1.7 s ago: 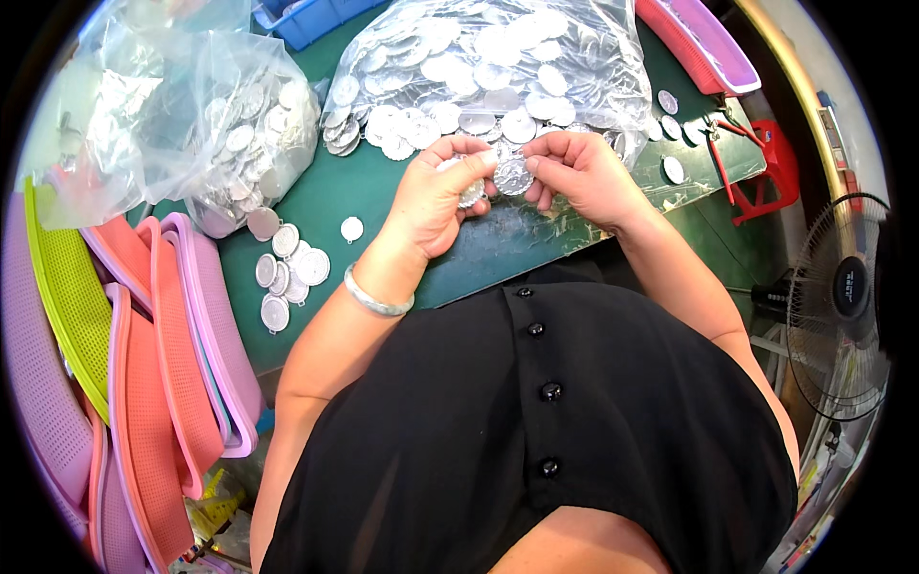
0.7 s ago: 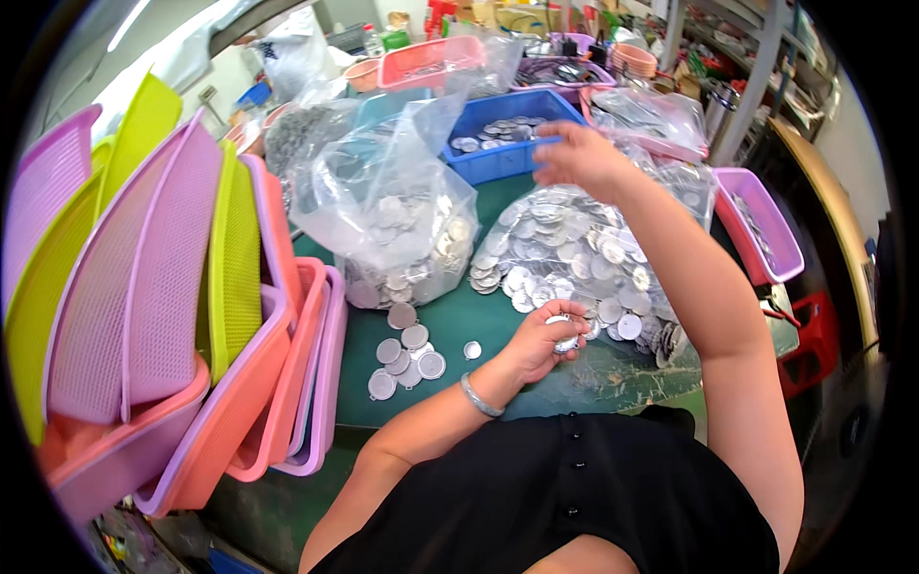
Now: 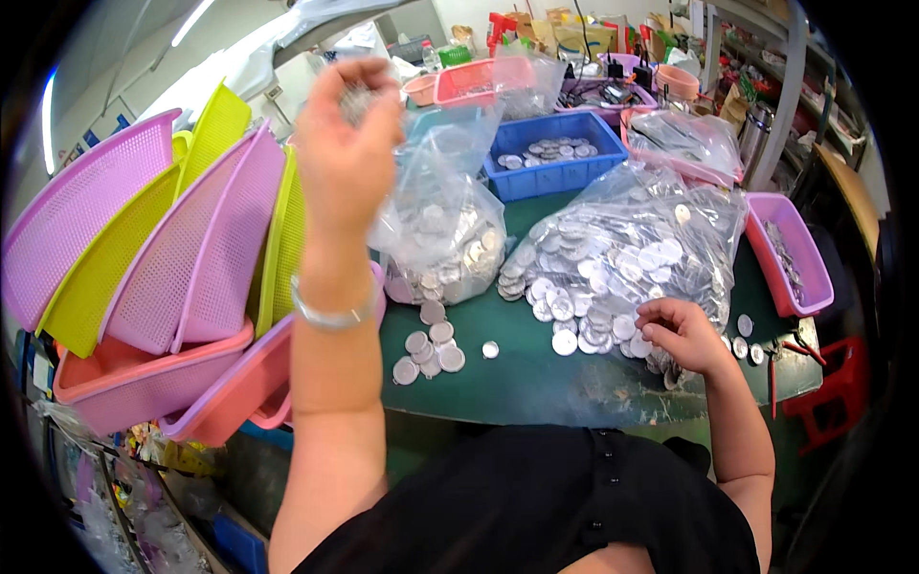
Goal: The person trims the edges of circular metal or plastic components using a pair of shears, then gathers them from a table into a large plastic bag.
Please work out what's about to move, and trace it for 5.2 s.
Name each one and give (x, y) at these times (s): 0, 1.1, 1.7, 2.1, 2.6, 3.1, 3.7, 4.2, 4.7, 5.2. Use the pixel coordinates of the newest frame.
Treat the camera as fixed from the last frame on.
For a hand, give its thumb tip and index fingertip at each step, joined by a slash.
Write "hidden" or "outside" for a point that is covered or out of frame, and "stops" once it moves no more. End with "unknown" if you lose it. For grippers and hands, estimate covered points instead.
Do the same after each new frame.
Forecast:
large clear plastic bag of silver discs: (632, 251) (630, 241) (649, 232) (653, 230) (656, 228) (664, 220) (665, 224) (646, 269) stops
left hand: (400, 98)/(387, 68) (556, 283)/(554, 254) (546, 216)/(544, 216) (542, 198)/(543, 208) (557, 201)/(556, 205) (566, 202)/(572, 214) (578, 205)/(572, 205) (586, 291)/(590, 274) (636, 393)/(652, 383) (645, 387)/(654, 370)
right hand: (648, 331)/(641, 315) (653, 320)/(642, 289) (606, 270)/(602, 242) (586, 260)/(592, 218) (589, 239)/(603, 217) (587, 248)/(598, 220) (590, 277)/(599, 242) (678, 312)/(668, 298) (679, 388)/(682, 376) (686, 386)/(689, 371)

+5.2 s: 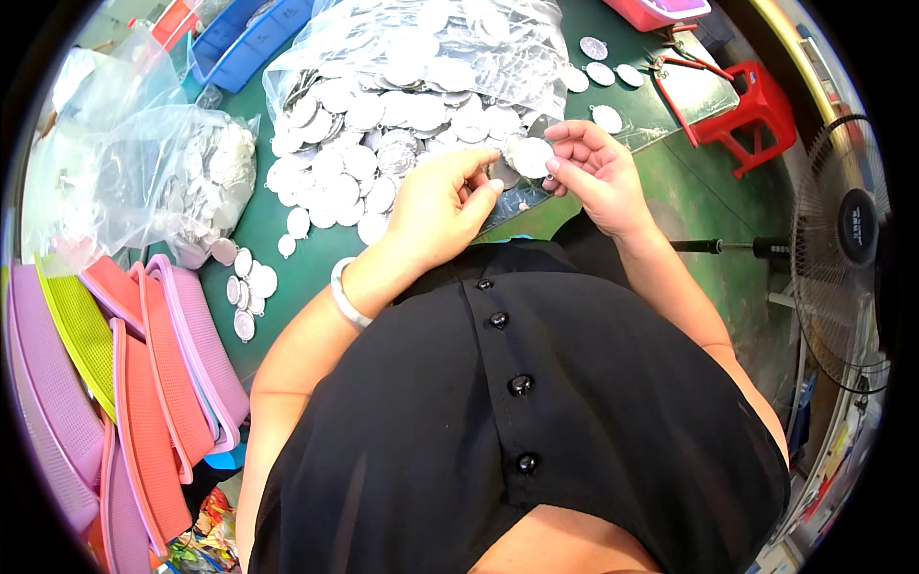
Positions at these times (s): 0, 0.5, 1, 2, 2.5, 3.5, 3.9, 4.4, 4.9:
stack of silver discs: (531, 156) (500, 161) (482, 171) (479, 183) (468, 192) (463, 187) (462, 201) (465, 187) (460, 200)
left hand: (494, 188)/(495, 161) (487, 162)/(497, 164) (467, 170)/(474, 151) (443, 160)/(469, 164) (478, 174)/(474, 169) (464, 189)/(473, 160) (468, 180)/(483, 168) (471, 178)/(476, 164) (469, 182)/(473, 175)
right hand: (553, 162)/(546, 140) (536, 155)/(517, 141) (536, 167)/(532, 142) (529, 173)/(537, 145) (546, 148)/(539, 148) (530, 162)/(536, 142) (543, 158)/(533, 146) (518, 188)/(518, 167) (525, 182)/(528, 168)

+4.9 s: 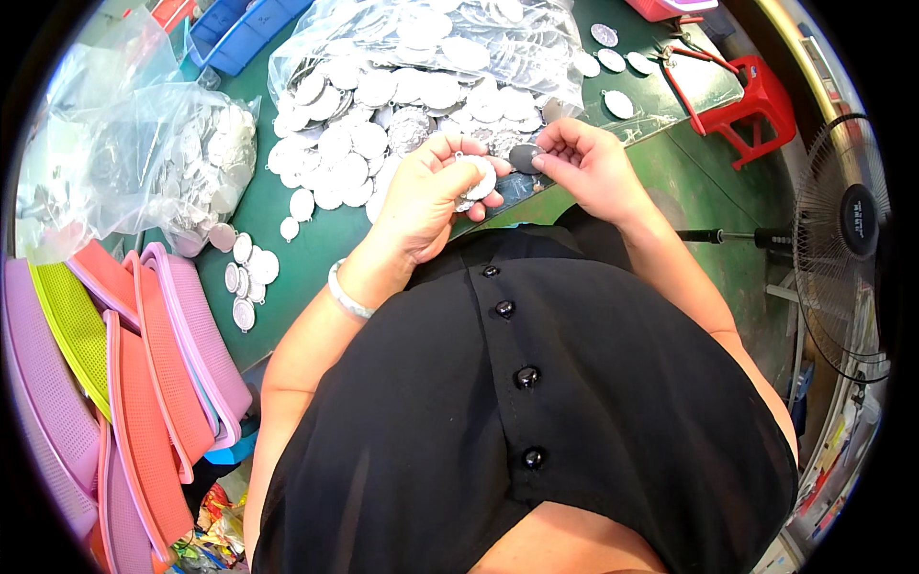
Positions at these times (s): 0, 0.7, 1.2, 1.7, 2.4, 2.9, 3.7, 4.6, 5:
stack of silver discs: (474, 179) (472, 176) (465, 181) (470, 180) (467, 187) (429, 180) (435, 192) (365, 145) (341, 156)
left hand: (483, 162)/(487, 155) (479, 167)/(487, 153) (473, 172)/(478, 153) (476, 167)/(475, 164) (475, 167)/(479, 157) (430, 156)/(428, 152) (443, 179)/(448, 156) (378, 141)/(374, 105) (348, 148)/(348, 128)
right hand: (537, 164)/(540, 150) (523, 165)/(522, 132) (524, 157)/(527, 139) (523, 152)/(520, 128) (533, 137)/(535, 136) (498, 155)/(506, 128) (498, 171)/(487, 150) (512, 181)/(514, 168) outside

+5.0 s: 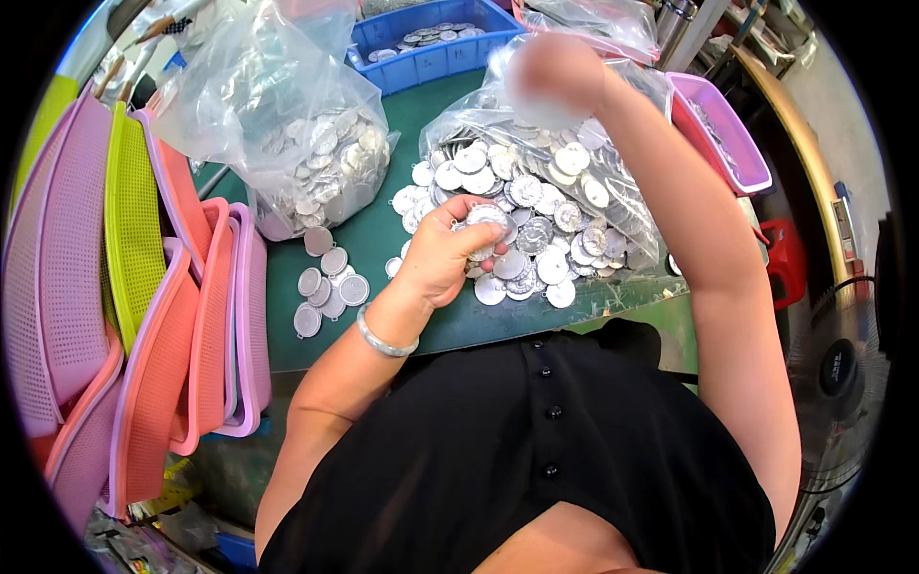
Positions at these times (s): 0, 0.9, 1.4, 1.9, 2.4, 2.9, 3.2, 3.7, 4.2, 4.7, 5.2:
stack of silver discs: (485, 230) (116, 39) hidden hidden hidden hidden hidden hidden hidden hidden hidden
stack of silver discs: hidden hidden (537, 197) (551, 233) (506, 279) (520, 278) (501, 285) (506, 293) (535, 322) (531, 310) (542, 302)
right hand: (519, 68)/(521, 68) (531, 206)/(527, 178) (548, 197)/(542, 184) (574, 239)/(562, 218) (553, 286)/(567, 271) (566, 287)/(562, 286) (563, 315)/(577, 298) (581, 290)/(575, 299) (570, 307)/(565, 313) (590, 255)/(609, 242) (580, 284)/(579, 283)

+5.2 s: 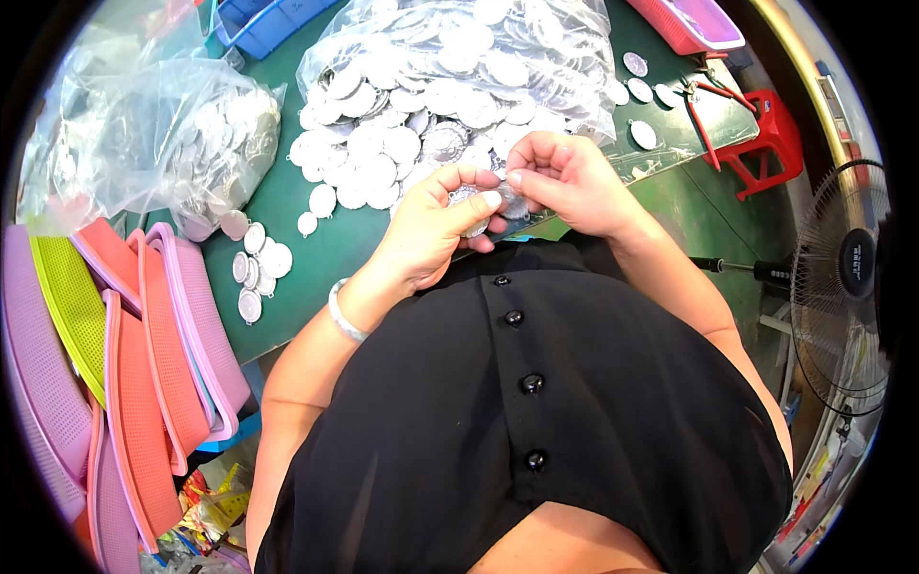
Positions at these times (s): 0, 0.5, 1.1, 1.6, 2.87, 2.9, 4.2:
stack of silver discs: (470, 210) (477, 212) (479, 221) (464, 217) (457, 198) (457, 196) (447, 201)
left hand: (495, 195)/(497, 181) (504, 209)/(506, 194) (490, 204)/(493, 200) (470, 198)/(479, 175) (454, 169)/(462, 155) stops
right hand: (512, 176)/(511, 176) (540, 198)/(537, 174) (517, 208)/(514, 181) (528, 144)/(528, 139) (501, 137)/(499, 156) (498, 146)/(496, 164) (509, 130)/(505, 143)

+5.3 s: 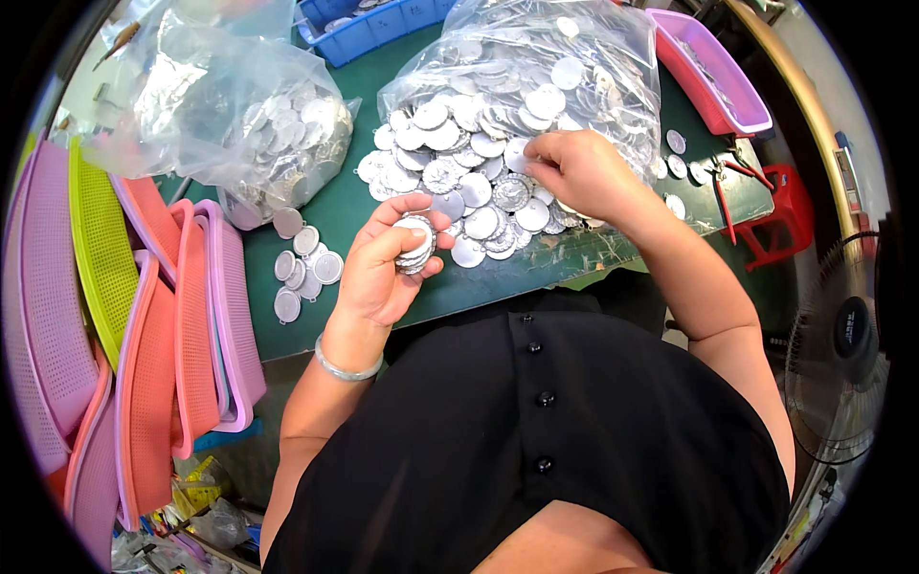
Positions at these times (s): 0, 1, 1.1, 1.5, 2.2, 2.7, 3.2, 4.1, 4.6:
stack of silver discs: (414, 241) (478, 213) (470, 218) (468, 225) (489, 220) (464, 221) (478, 229) (451, 232) (468, 235)
left hand: (419, 232)/(425, 201) (477, 190)/(481, 191) (472, 194)/(473, 191) (470, 205)/(476, 186) (496, 193)/(494, 183) (464, 197)/(468, 193) (474, 192)/(492, 186) (434, 208)/(457, 190) (472, 212)/(480, 202)
right hand: (530, 167)/(527, 152) (535, 163)/(528, 159) (544, 169)/(540, 151) (540, 170)/(544, 151) (530, 178)/(526, 200) (532, 177)/(535, 156) (533, 179)/(533, 168) (526, 197)/(523, 175) (541, 178)/(531, 164)

